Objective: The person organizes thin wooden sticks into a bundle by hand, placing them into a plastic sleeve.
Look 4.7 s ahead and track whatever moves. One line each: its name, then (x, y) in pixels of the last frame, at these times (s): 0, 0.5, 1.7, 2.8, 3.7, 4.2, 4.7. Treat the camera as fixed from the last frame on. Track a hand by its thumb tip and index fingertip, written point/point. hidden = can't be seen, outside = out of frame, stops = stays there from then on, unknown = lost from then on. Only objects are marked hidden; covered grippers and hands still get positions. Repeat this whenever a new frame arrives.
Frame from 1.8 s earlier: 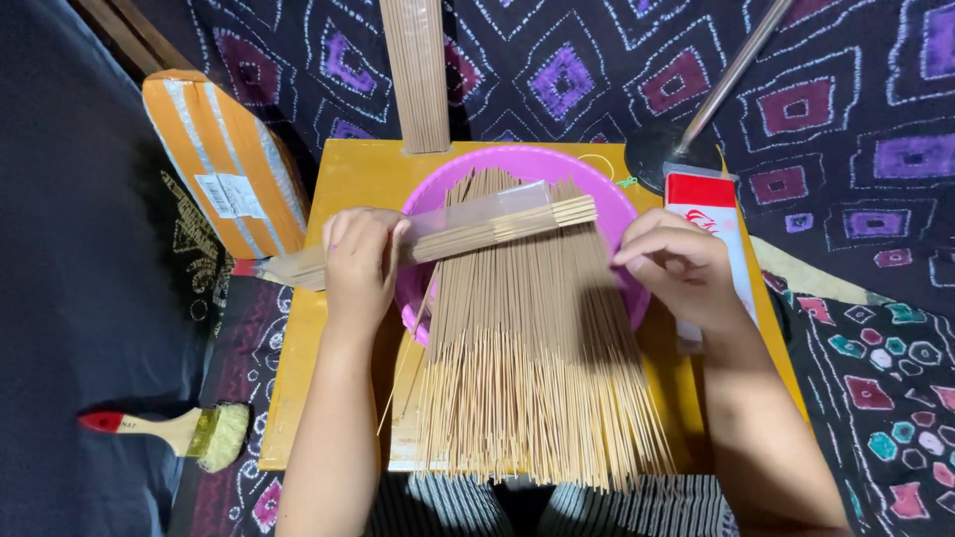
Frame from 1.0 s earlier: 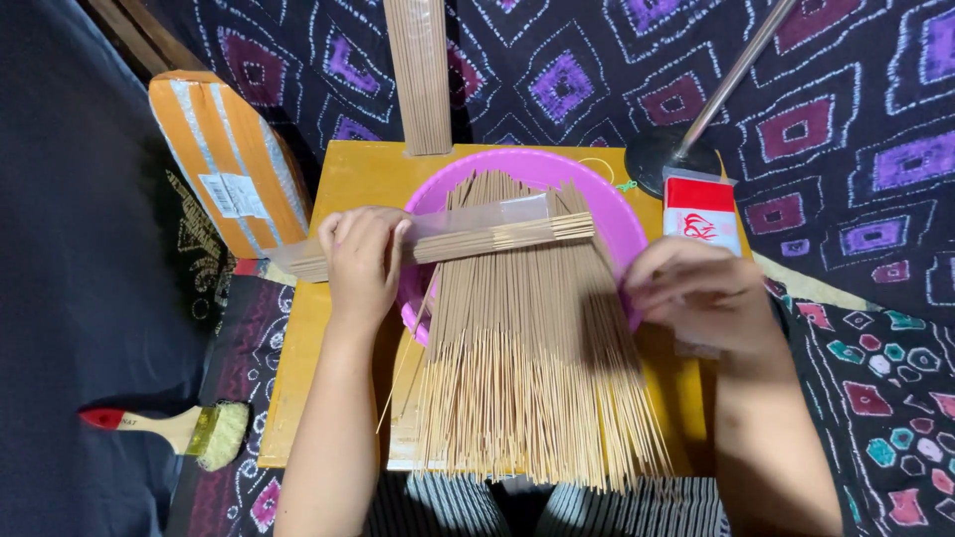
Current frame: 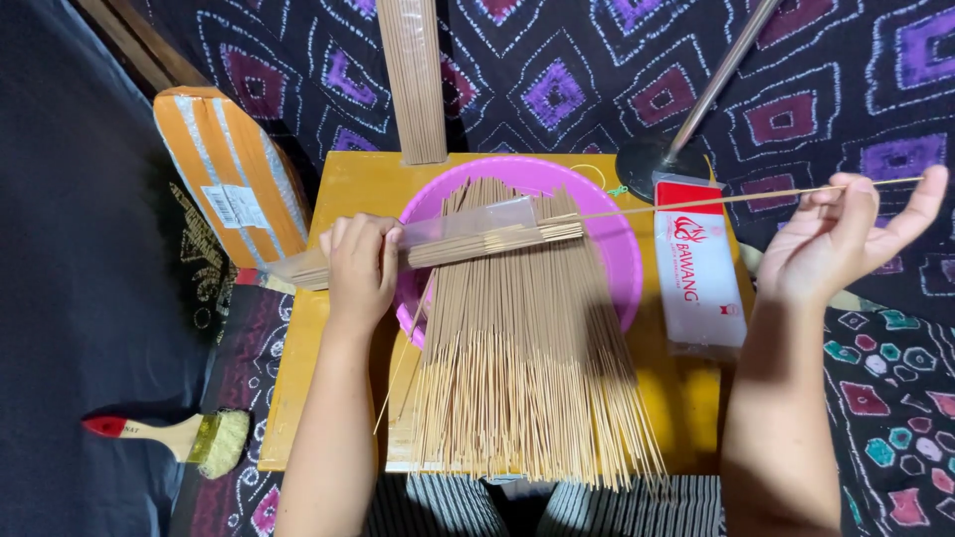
clear plastic sleeve with bundle of sticks: (422, 246) (427, 251) (419, 263) (411, 269) stops
thin wooden stick: (731, 200) (485, 240) hidden hidden hidden hidden hidden
thin wooden stick: hidden hidden hidden (598, 282) (711, 202) (708, 200) (642, 216)
left hand: (397, 231)/(399, 231) (408, 233)/(407, 239) (421, 239)/(423, 239) (419, 238)/(421, 238) (427, 240)/(425, 236) stops
right hand: (859, 184)/(946, 175) (651, 209)/(658, 200) (572, 298)/(574, 291) (590, 288)/(584, 279) (790, 191)/(897, 181) (790, 194)/(899, 185) (698, 206)/(810, 176)

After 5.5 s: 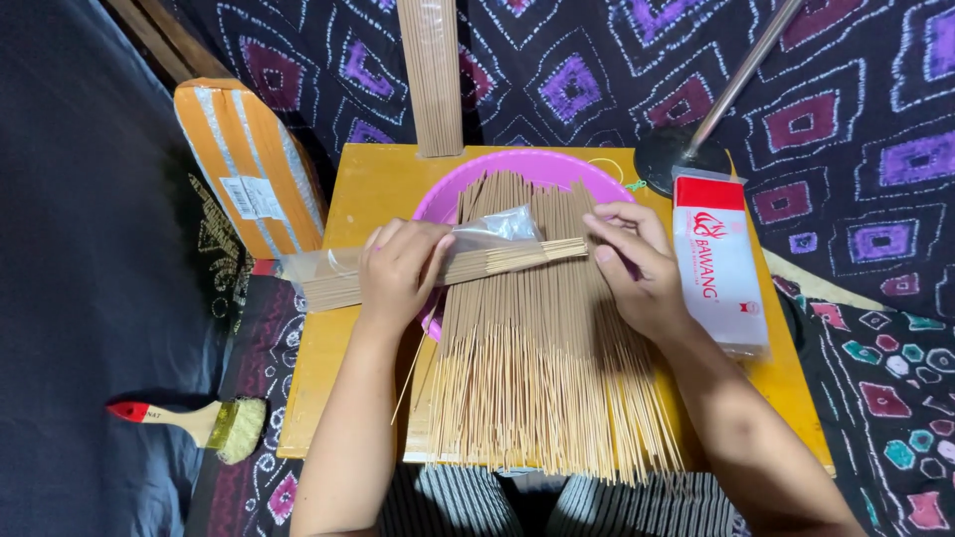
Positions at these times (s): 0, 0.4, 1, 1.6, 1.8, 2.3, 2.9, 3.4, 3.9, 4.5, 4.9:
clear plastic sleeve with bundle of sticks: (436, 265) (431, 272) (418, 270) stops
thin wooden stick: hidden hidden hidden (747, 179) (740, 194) (674, 214) (463, 264) hidden hidden hidden hidden
right hand: (595, 244)/(585, 217) (567, 373)/(544, 369) (583, 343)/(568, 344) (874, 190)/outside (850, 186)/(949, 179) (774, 194)/(853, 170) (609, 242)/(616, 235) (576, 277)/(571, 261) (541, 354)/(543, 356) (550, 350)/(538, 355) (622, 276)/(621, 271)

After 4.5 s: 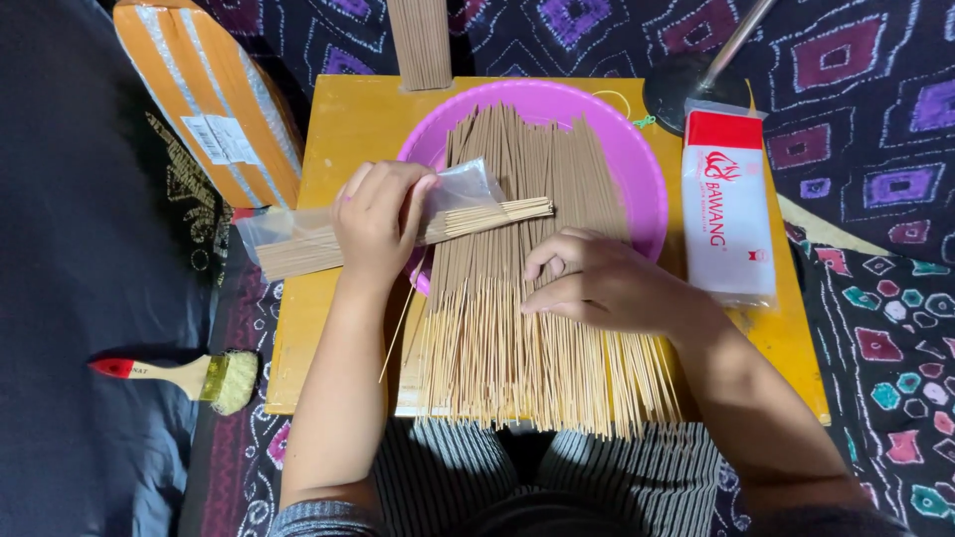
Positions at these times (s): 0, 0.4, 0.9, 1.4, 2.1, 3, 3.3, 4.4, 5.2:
thin wooden stick: hidden (612, 213) (740, 132) (728, 139) (456, 212) hidden hidden hidden hidden
thin wooden stick: hidden hidden hidden hidden hidden hidden hidden (675, 155) (698, 148)
right hand: (544, 307)/(531, 313) (626, 228)/(624, 223) (895, 123)/outside (816, 123)/(940, 100) (594, 194)/(594, 183) (539, 313)/(531, 314) (537, 314)/(526, 317) (764, 137)/(909, 125) (790, 135)/(925, 119)

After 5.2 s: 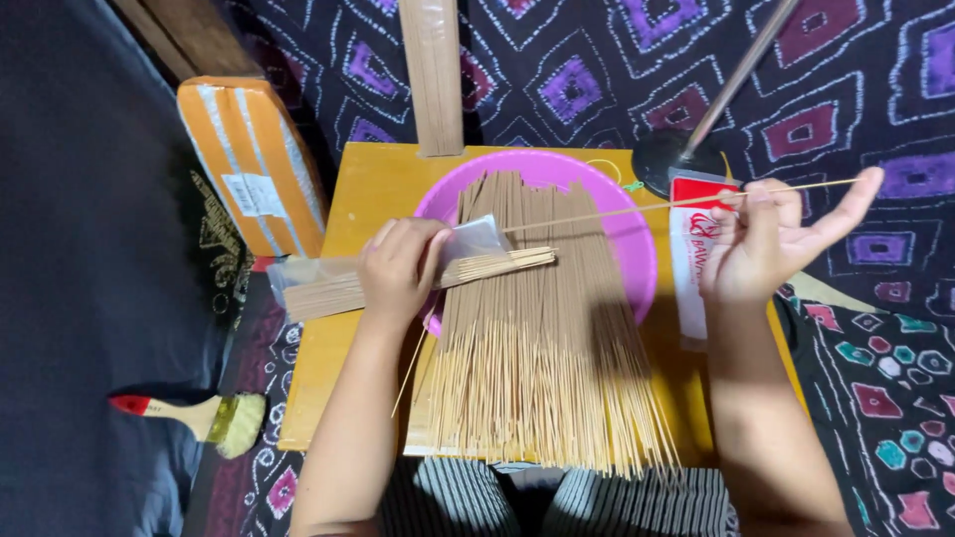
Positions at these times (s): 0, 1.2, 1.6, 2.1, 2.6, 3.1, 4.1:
thin wooden stick: (680, 203) (614, 217) (479, 254) hidden hidden hidden hidden
right hand: (759, 193)/(876, 180) (734, 204)/(776, 178) (619, 230)/(618, 223) (565, 279)/(567, 272) (556, 317)/(553, 319) (540, 348)/(537, 350) (814, 192)/(922, 195)

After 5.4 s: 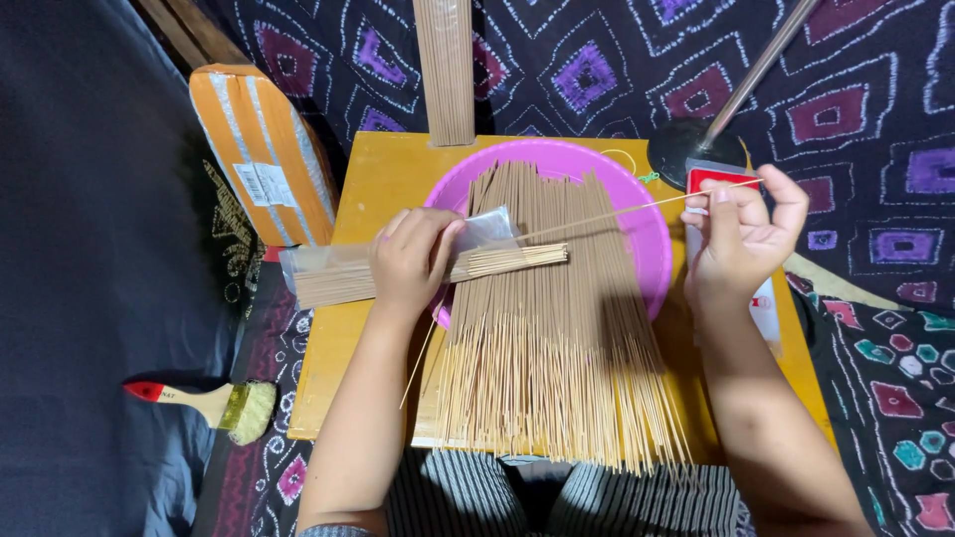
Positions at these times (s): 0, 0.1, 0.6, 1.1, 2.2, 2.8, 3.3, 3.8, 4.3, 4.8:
thin wooden stick: (600, 218) (570, 226) (462, 260) hidden hidden hidden hidden hidden hidden hidden
thin wooden stick: hidden hidden hidden hidden hidden hidden (749, 231) (762, 195) (707, 213) (585, 229)
right hand: (719, 194)/(768, 172) (708, 198)/(730, 180) (599, 245)/(598, 235) (599, 254)/(595, 244) (559, 361)/(545, 359) (586, 319)/(578, 333) (782, 242)/(811, 230) (888, 199)/outside (811, 195)/(915, 180) (727, 203)/(751, 195)

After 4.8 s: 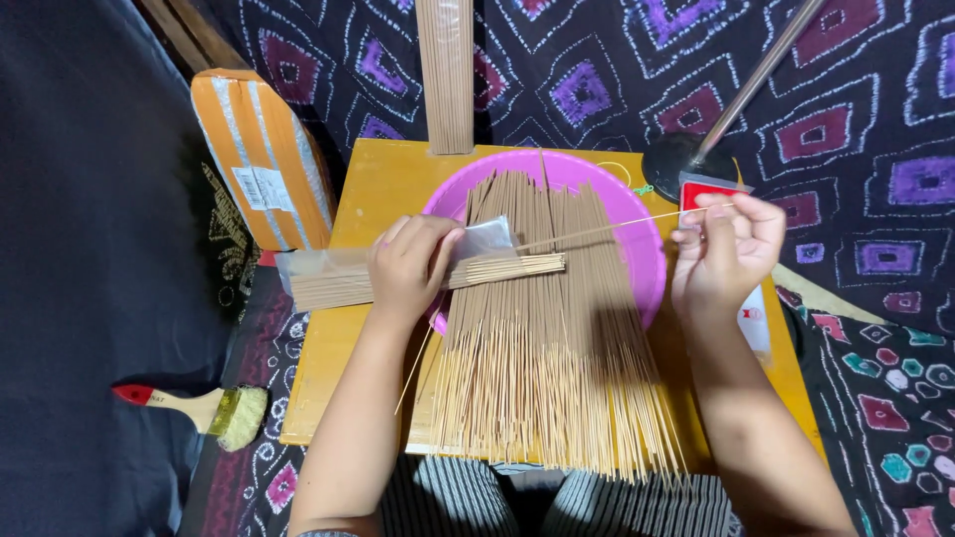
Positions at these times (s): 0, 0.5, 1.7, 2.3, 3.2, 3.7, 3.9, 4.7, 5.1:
clear plastic sleeve with bundle of sticks: (422, 272) (430, 275) (451, 245) stops
thin wooden stick: hidden hidden hidden hidden (765, 193) (749, 201) (747, 210) (478, 247) hidden
left hand: (456, 228)/(454, 228) (474, 237)/(472, 240) (439, 240)/(450, 215) (445, 234)/(426, 226) (464, 250)/(453, 213) (465, 250)/(458, 219) (465, 250)/(459, 220) (476, 253)/(470, 230) (471, 246)/(466, 229)
right hand: (722, 209)/(745, 201) (576, 283)/(573, 271) (598, 292)/(591, 295) (584, 344)/(566, 355) (800, 228)/(851, 232) (912, 213)/outside (886, 207)/outside (612, 242)/(615, 232) (618, 249)/(633, 224)

